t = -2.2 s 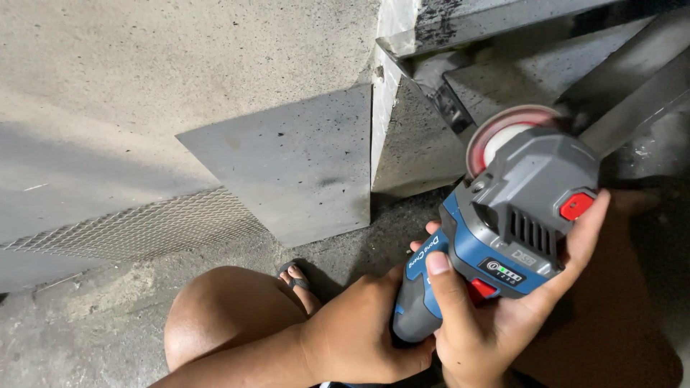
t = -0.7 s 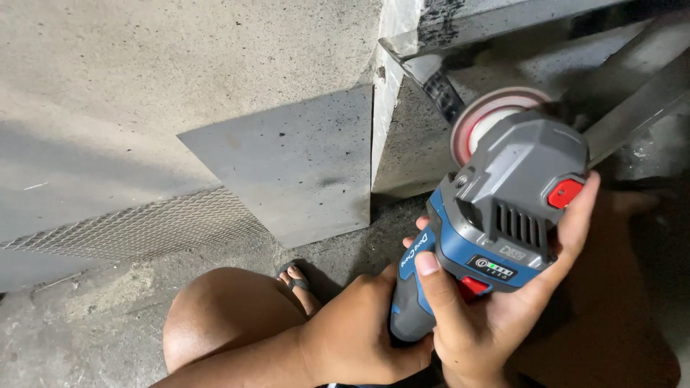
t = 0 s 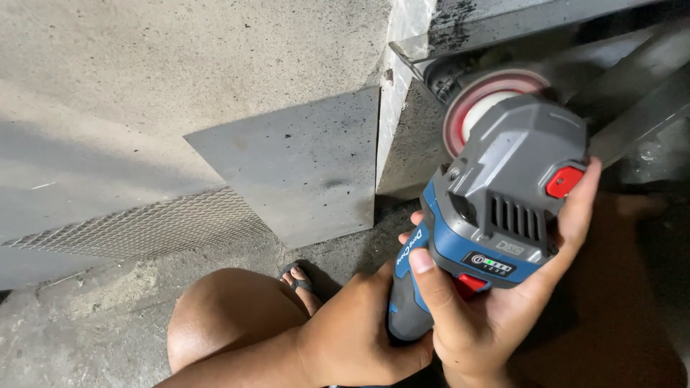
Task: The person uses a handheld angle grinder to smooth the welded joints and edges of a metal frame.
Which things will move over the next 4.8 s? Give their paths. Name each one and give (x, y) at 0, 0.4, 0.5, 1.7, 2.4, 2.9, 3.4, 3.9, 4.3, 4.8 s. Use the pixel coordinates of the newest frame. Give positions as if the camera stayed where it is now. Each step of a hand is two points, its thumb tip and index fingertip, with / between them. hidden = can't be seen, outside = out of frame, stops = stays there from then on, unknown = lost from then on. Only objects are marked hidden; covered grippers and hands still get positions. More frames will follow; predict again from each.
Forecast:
blue and gray cordless angle grinder: (487, 213) (493, 219) (489, 218) (483, 208) (499, 223) (482, 212) (491, 218) (498, 222) (482, 210) (498, 230)
right hand: (426, 256)/(589, 174) (430, 258)/(586, 189) (428, 254)/(585, 185) (421, 248)/(585, 168) (440, 259)/(609, 201) (421, 251)/(591, 171) (434, 259)/(595, 186) (438, 259)/(596, 195) (421, 251)/(591, 167) (439, 271)/(588, 210)

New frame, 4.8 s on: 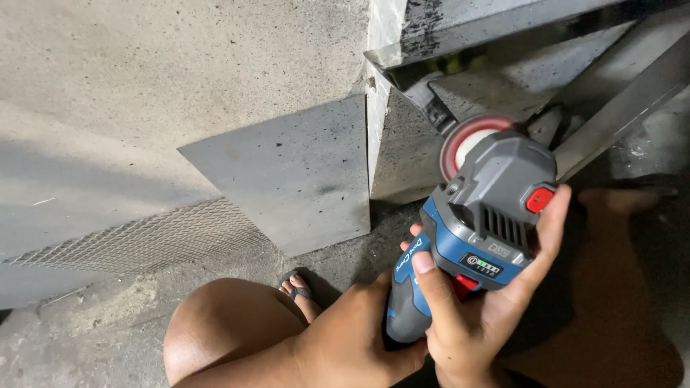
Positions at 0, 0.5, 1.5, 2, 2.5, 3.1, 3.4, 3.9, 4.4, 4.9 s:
blue and gray cordless angle grinder: (480, 224) (469, 212) (468, 211) (461, 212) (462, 219) (443, 205) (459, 216) (451, 210) (447, 209) (461, 221)
left hand: (416, 351)/(414, 300) (414, 342)/(407, 296) (407, 341)/(402, 294) (406, 339)/(398, 292) (404, 342)/(398, 292) (400, 332)/(388, 288) (405, 344)/(400, 289) (405, 341)/(395, 291) (404, 337)/(392, 293) (412, 348)/(410, 296)
right hand: (423, 265)/(561, 200) (410, 252)/(563, 176) (408, 251)/(551, 183) (403, 255)/(551, 179) (405, 255)/(547, 193) (379, 250)/(529, 159) (403, 259)/(543, 186) (392, 252)/(537, 171) (384, 252)/(536, 165) (408, 260)/(538, 192)

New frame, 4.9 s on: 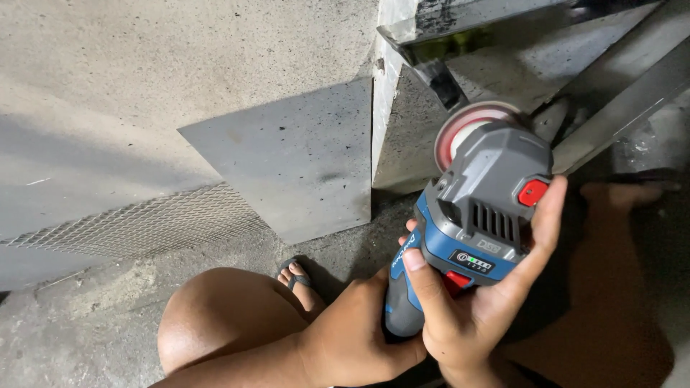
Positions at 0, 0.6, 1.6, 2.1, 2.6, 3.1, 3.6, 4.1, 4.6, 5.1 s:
blue and gray cordless angle grinder: (471, 219) (456, 204) (457, 211) (458, 213) (456, 206) (459, 211) (468, 219) (443, 199) (477, 217) (487, 226)
left hand: (417, 347)/(415, 294) (415, 331)/(408, 279) (414, 338)/(409, 288) (408, 337)/(397, 289) (409, 333)/(394, 289) (412, 337)/(399, 290) (416, 342)/(408, 294) (403, 331)/(400, 297) (418, 345)/(410, 297) (423, 351)/(415, 293)
right hand: (417, 258)/(555, 191) (393, 252)/(550, 159) (397, 254)/(554, 173) (397, 256)/(555, 172) (396, 247)/(554, 167) (402, 256)/(556, 174) (409, 259)/(555, 191) (378, 252)/(551, 147) (420, 262)/(571, 187) (432, 265)/(571, 203)

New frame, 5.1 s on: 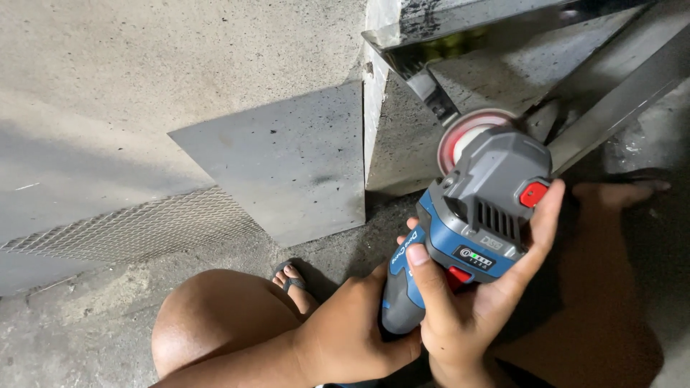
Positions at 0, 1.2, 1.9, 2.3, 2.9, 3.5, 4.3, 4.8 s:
blue and gray cordless angle grinder: (472, 219) (465, 212) (468, 221) (460, 205) (476, 224) (460, 220) (468, 220) (475, 228)
right hand: (419, 258)/(552, 194) (412, 247)/(543, 188) (418, 253)/(545, 200) (408, 244)/(549, 173) (429, 260)/(551, 202) (412, 255)/(539, 193) (418, 254)/(549, 194) (427, 261)/(553, 207)

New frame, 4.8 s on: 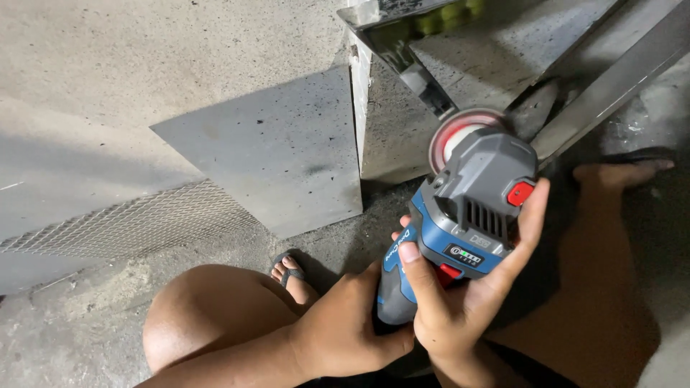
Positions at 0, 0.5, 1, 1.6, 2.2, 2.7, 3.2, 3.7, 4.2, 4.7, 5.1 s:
blue and gray cordless angle grinder: (461, 217) (451, 196) (469, 205) (459, 188) (457, 185) (460, 192) (450, 182) (455, 197) (439, 189) (444, 190) (431, 185)
left hand: (405, 338)/(393, 294) (404, 322)/(399, 272) (412, 334)/(403, 281) (409, 333)/(406, 276) (405, 336)/(398, 280) (402, 335)/(394, 276) (398, 325)/(387, 271) (398, 329)/(391, 275) (390, 322)/(381, 271) (391, 327)/(385, 272) (386, 324)/(382, 270)
right hand: (411, 252)/(539, 191) (396, 236)/(535, 163) (416, 244)/(548, 178) (402, 239)/(555, 141) (397, 233)/(561, 141) (400, 237)/(554, 157) (385, 227)/(552, 139) (401, 237)/(548, 163) (377, 233)/(537, 144) (381, 227)/(540, 151) (360, 234)/(533, 131)

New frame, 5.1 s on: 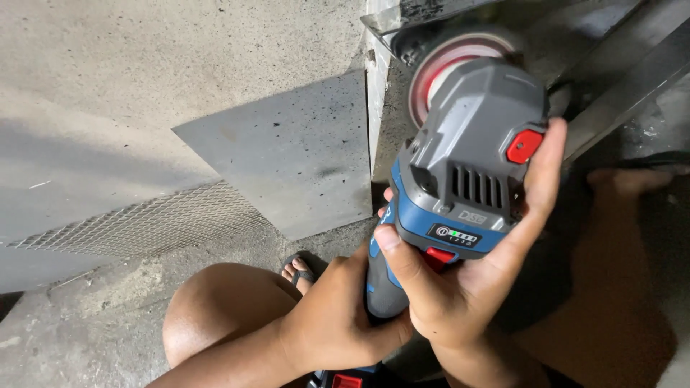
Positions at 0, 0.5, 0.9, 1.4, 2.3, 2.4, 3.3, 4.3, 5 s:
blue and gray cordless angle grinder: (454, 185) (480, 212) (458, 194) (500, 246) (532, 293) (525, 295) (500, 290) (555, 315) (545, 327)
green polishing compound bar: hidden hidden hidden hidden hidden hidden hidden (431, 244) (388, 282)
left hand: (405, 322)/(401, 269) (413, 338)/(404, 288) (408, 330)/(407, 291) (430, 347)/(430, 302) outside/(475, 325) outside/(480, 317) outside/(465, 332) (417, 250)/(416, 237) (385, 308)/(379, 279)
right hand: (386, 232)/(561, 134) (425, 248)/(571, 187) (400, 238)/(563, 153) (461, 269)/(574, 229) (511, 325)/(592, 255) (497, 328)/(572, 266) (460, 329)/(480, 273) (555, 324)/(538, 293) (536, 361)/(531, 292)

